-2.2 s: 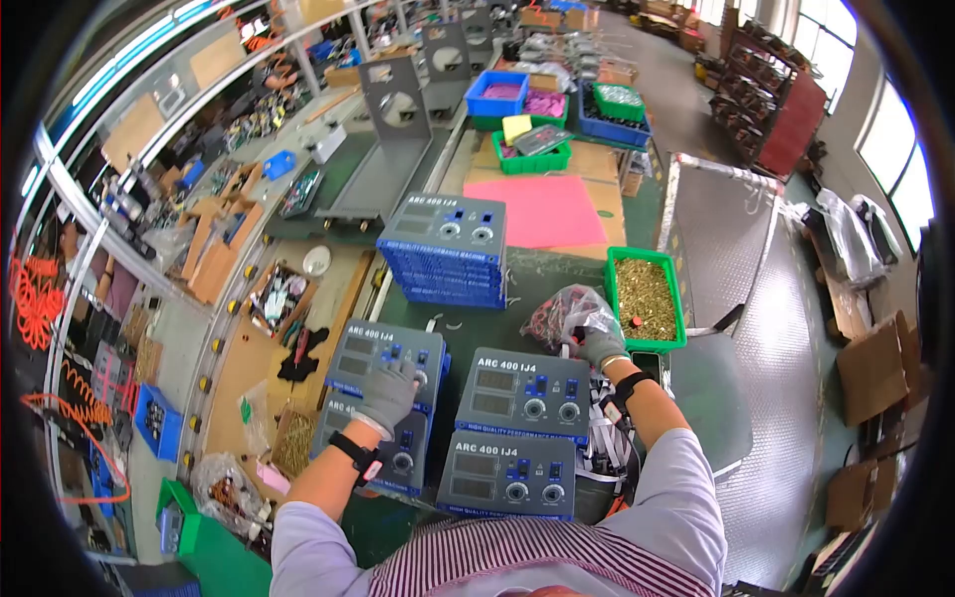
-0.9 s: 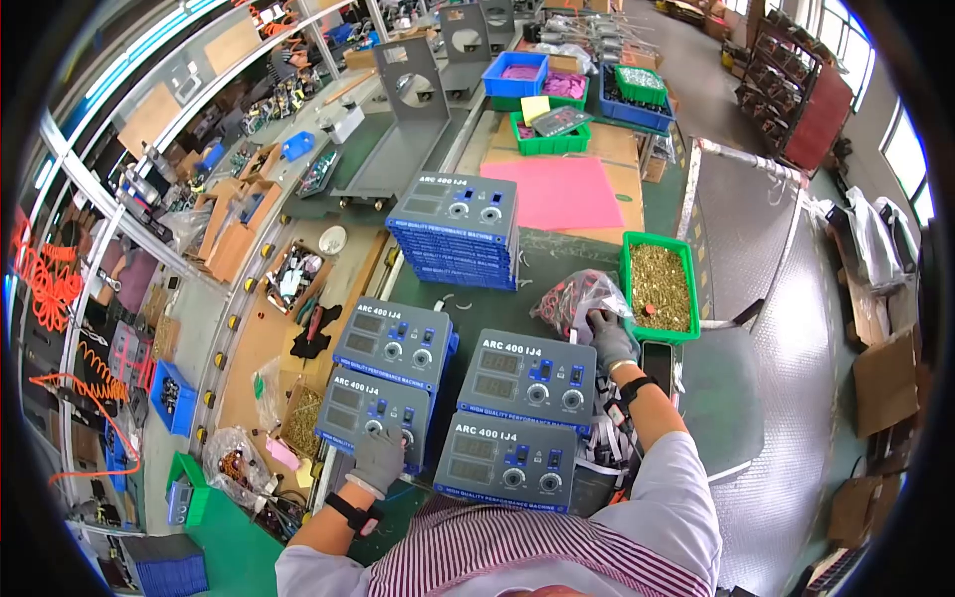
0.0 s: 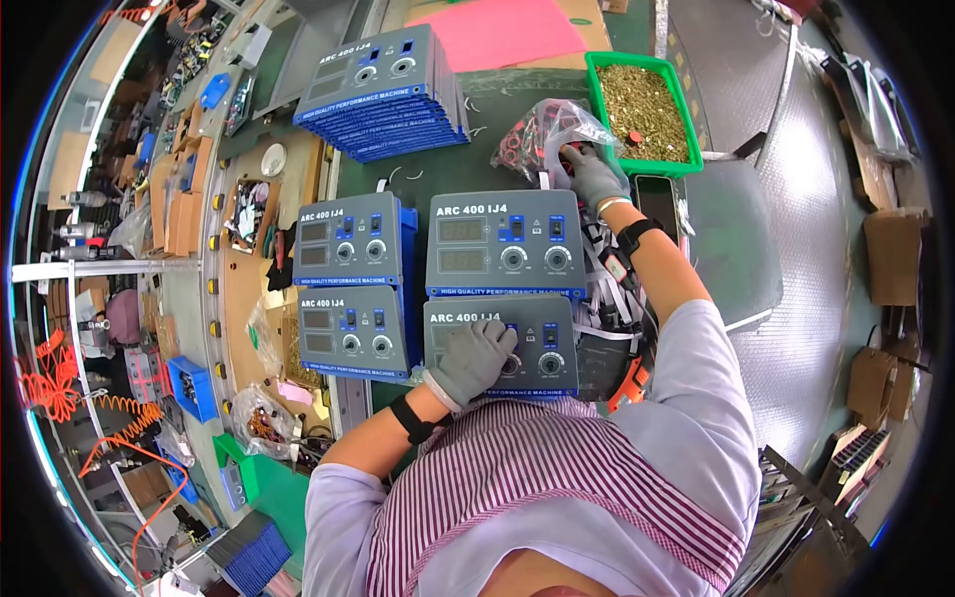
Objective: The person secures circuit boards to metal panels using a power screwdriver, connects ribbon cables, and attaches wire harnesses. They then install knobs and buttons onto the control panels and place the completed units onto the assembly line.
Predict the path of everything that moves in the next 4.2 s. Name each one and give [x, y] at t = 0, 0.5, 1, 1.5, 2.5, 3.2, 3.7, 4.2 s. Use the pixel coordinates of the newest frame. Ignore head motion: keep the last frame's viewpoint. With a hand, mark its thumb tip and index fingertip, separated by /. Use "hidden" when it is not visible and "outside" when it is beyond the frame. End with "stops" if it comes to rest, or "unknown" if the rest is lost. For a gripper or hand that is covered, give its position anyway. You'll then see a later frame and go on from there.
handful of red and black knobs: hidden hidden hidden [574, 175] [676, 298] [635, 306] [359, 363] [310, 363]
left hand: [508, 350]/[505, 338] [504, 375]/[509, 364] [517, 371]/[505, 366] [544, 376]/[549, 365] [523, 263]/[504, 259] [572, 289]/[579, 276] [369, 375]/[382, 337] [296, 343]/[308, 340]
right hand: [566, 176]/[561, 148] [564, 175]/[558, 150] [566, 169]/[564, 155] [572, 167]/[570, 144] [684, 280]/[678, 256] [613, 318]/[618, 283] [384, 390]/[354, 370] [270, 339]/[286, 318]

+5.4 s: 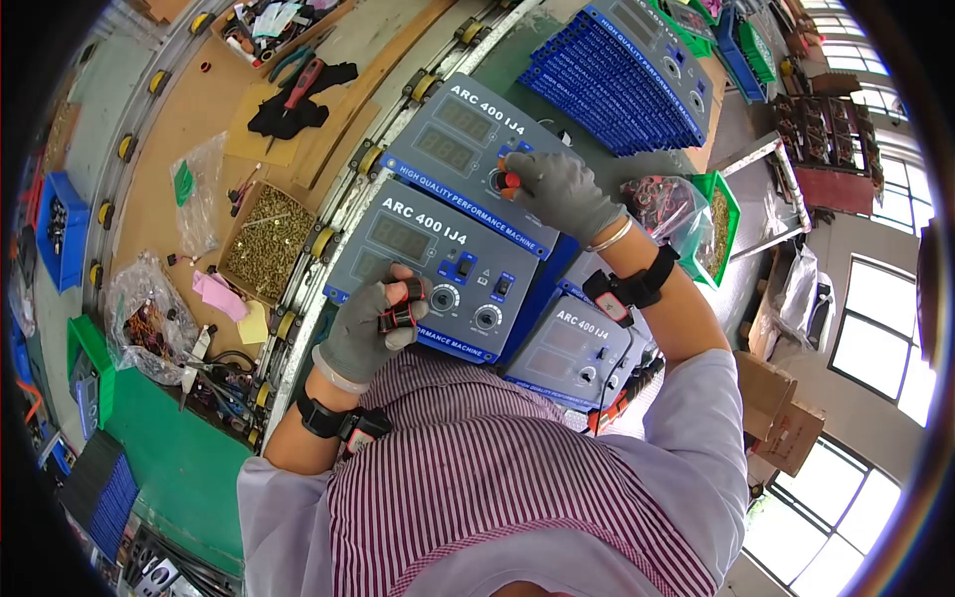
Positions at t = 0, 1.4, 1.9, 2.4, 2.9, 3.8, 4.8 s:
handful of red and black knobs: [403, 306] [434, 362] [399, 371] [411, 367] [416, 373] [431, 426] [417, 433]
red-capped black knob: hidden [484, 338] [555, 210] [547, 208] stops
left hand: [392, 285]/[405, 273] [439, 335]/[451, 341] [390, 329]/[414, 343] [410, 336]/[430, 333] [421, 338]/[437, 339] [426, 400]/[443, 399] [425, 419]/[435, 406]
right hand: [519, 195]/[512, 171] [486, 345]/[484, 324] [561, 226]/[559, 201] [551, 221]/[549, 200] [551, 221]/[547, 208] [448, 426]/[455, 388] [453, 403]/[460, 374]

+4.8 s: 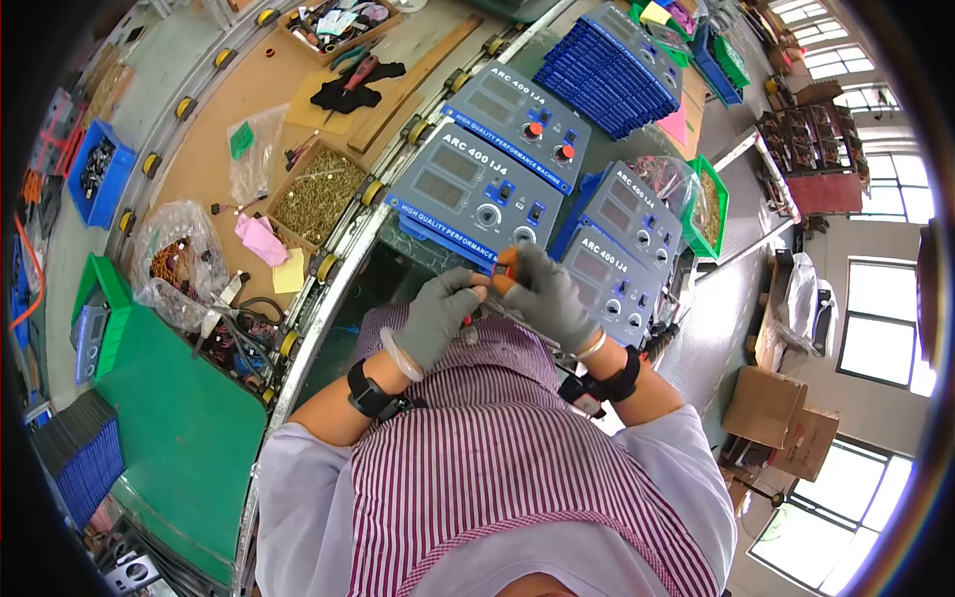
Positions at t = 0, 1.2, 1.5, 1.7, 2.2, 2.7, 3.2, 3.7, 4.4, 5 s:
handful of red and black knobs: [470, 315] [448, 297] [447, 289] [446, 286] [452, 302] [447, 307] [451, 304] [458, 293] [451, 280] [451, 291]
red-capped black knob: [501, 272] [488, 219] stops
red-capped black knob: hidden hidden hidden [456, 274] [538, 233] [530, 236] stops
left hand: [480, 291]/[487, 288] [444, 272]/[455, 274] [438, 268]/[450, 262] [442, 269]/[449, 259] [457, 269]/[468, 272] [451, 263]/[471, 279] [460, 267]/[466, 282] [457, 263]/[467, 277] [447, 251]/[457, 268] [451, 255]/[463, 275]
right hand: [505, 283]/[510, 259] [500, 220]/[489, 214] [496, 221]/[487, 208] [478, 262]/[476, 233] [536, 253]/[534, 231] [537, 243]/[533, 229] [537, 243]/[532, 236] [527, 246]/[528, 238] [561, 150]/[584, 147] [562, 158]/[582, 145]

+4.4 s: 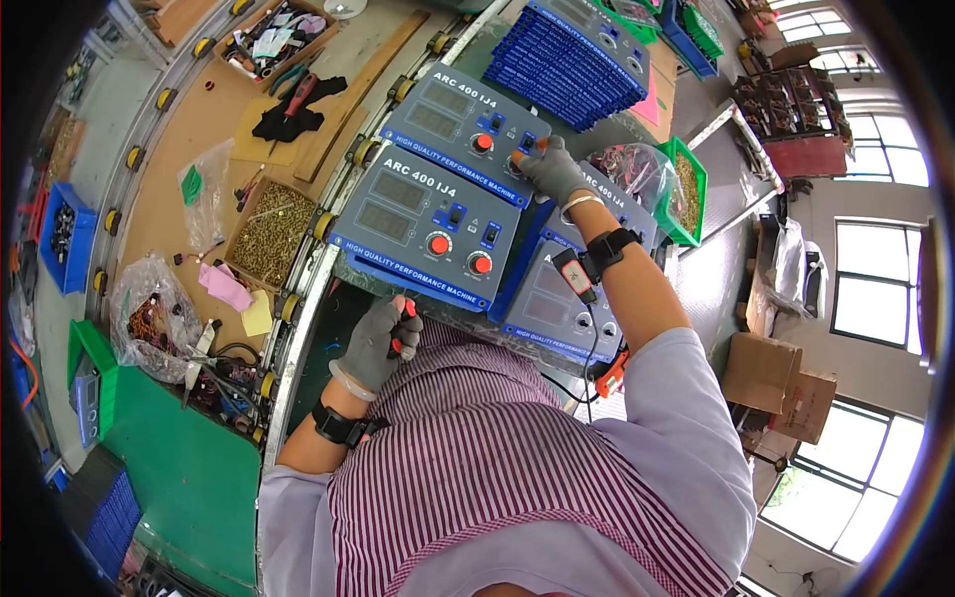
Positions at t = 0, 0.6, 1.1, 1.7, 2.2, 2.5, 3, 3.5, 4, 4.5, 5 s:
handful of red and black knobs: [403, 327] [401, 345] [519, 397] hidden hidden hidden hidden hidden hidden hidden hidden
red-capped black knob: hidden [410, 330] [543, 362] [632, 247] [620, 244] stops
red-capped black knob: hidden hidden hidden [580, 321] [578, 322] [573, 321] [591, 308] [622, 311] [649, 261] [642, 261] [639, 257]
left hand: [395, 298]/[409, 312] [395, 311]/[412, 326] [540, 370]/[539, 374] [582, 317]/[584, 316] [575, 303]/[578, 313] [569, 301]/[576, 313] [582, 295]/[588, 299] [607, 312]/[609, 314] [603, 314]/[600, 316] [601, 306]/[593, 301] [576, 238]/[575, 206]
right hand: [514, 160]/[542, 150] [514, 174]/[537, 154] [547, 368]/[543, 345] [632, 258]/[633, 240] [625, 251]/[623, 238] [621, 249]/[613, 239] [624, 261]/[629, 241] [619, 320]/[624, 302] [650, 269]/[648, 254] [649, 263]/[645, 257] [647, 263]/[638, 256]

